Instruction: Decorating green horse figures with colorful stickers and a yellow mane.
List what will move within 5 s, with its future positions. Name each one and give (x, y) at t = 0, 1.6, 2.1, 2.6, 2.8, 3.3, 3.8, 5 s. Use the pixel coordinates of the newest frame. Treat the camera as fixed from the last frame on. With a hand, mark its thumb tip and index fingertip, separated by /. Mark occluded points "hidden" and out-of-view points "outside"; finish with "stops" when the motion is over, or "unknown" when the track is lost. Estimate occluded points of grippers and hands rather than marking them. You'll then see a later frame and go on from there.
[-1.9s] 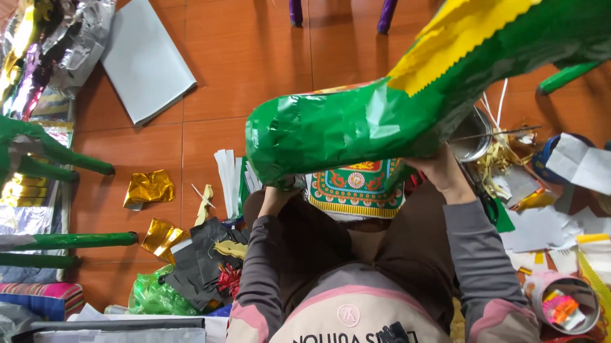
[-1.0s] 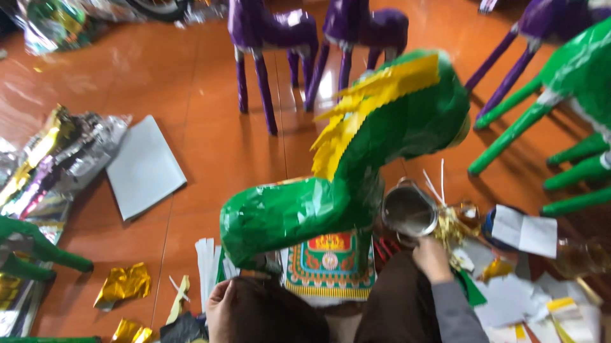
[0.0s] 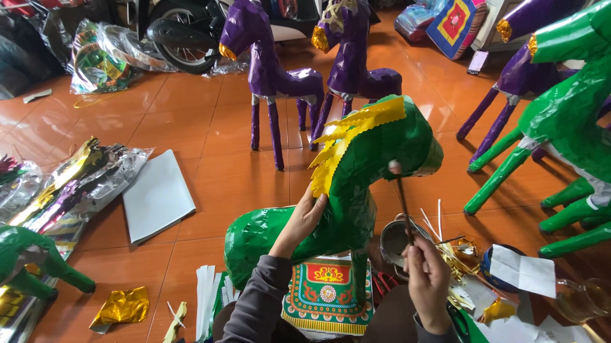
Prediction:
green horse figure with yellow mane: (325, 221) (313, 226) (313, 226) (336, 229) (341, 227) (338, 223) (337, 226) (333, 223)
wooden glue brush: (405, 212) hidden hidden hidden hidden (277, 279) (276, 280) (416, 258)
left hand: (326, 195)/(329, 177) (252, 316)/(265, 308) (258, 307)/(244, 294) (289, 303)/(274, 290) (287, 300)/(274, 291) (282, 295)/(273, 293) (281, 295)/(272, 289) (271, 310)/(263, 303)

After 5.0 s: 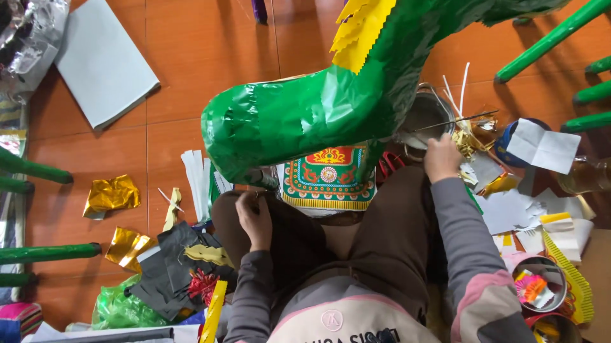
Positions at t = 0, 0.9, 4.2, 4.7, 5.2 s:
wooden glue brush: (420, 139) (358, 188) hidden hidden hidden
left hand: (261, 198)/(251, 192) (325, 207)/(307, 182) (199, 166)/(195, 163) (150, 169)/(152, 169) (209, 208)/(213, 195)
right hand: (431, 148)/(432, 149) (379, 206)/(371, 195) unknown

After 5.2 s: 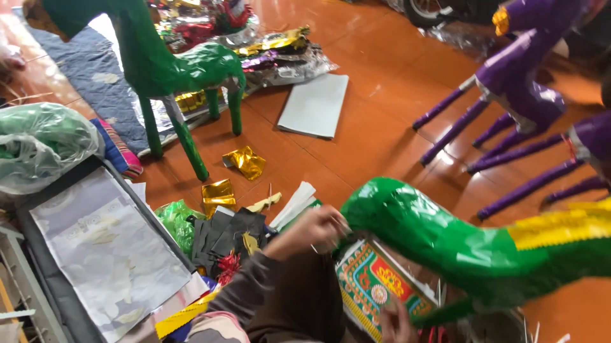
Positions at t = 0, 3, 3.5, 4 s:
left hand: (333, 229)/(345, 226) (326, 146)/(327, 132) (302, 144)/(301, 142) (384, 134)/(391, 115)

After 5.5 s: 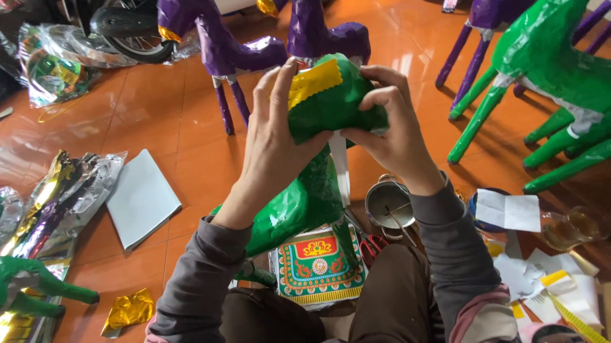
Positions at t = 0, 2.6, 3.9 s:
green horse figure with yellow mane: (301, 195) (289, 204) hidden
long white paper strip: (340, 167) (332, 183) (332, 183)
left hand: (326, 131)/(291, 64) (217, 258)/(210, 252) unknown
right hand: (343, 127)/(365, 108) (394, 249)/(396, 247) (504, 333)/(505, 331)

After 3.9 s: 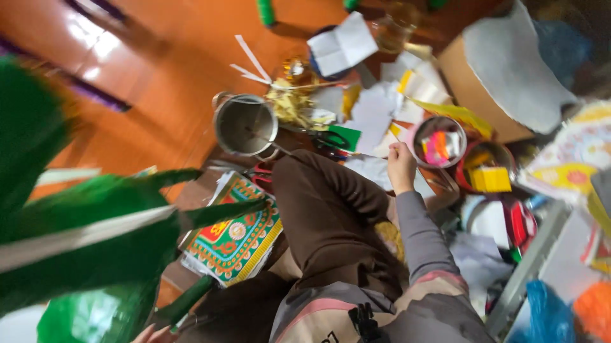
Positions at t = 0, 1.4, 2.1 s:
creased white paper sheet: (342, 45) (342, 45) (382, 61)
right hand: (393, 148)/(393, 145) (428, 151)/(425, 148) (400, 77)/(398, 66)

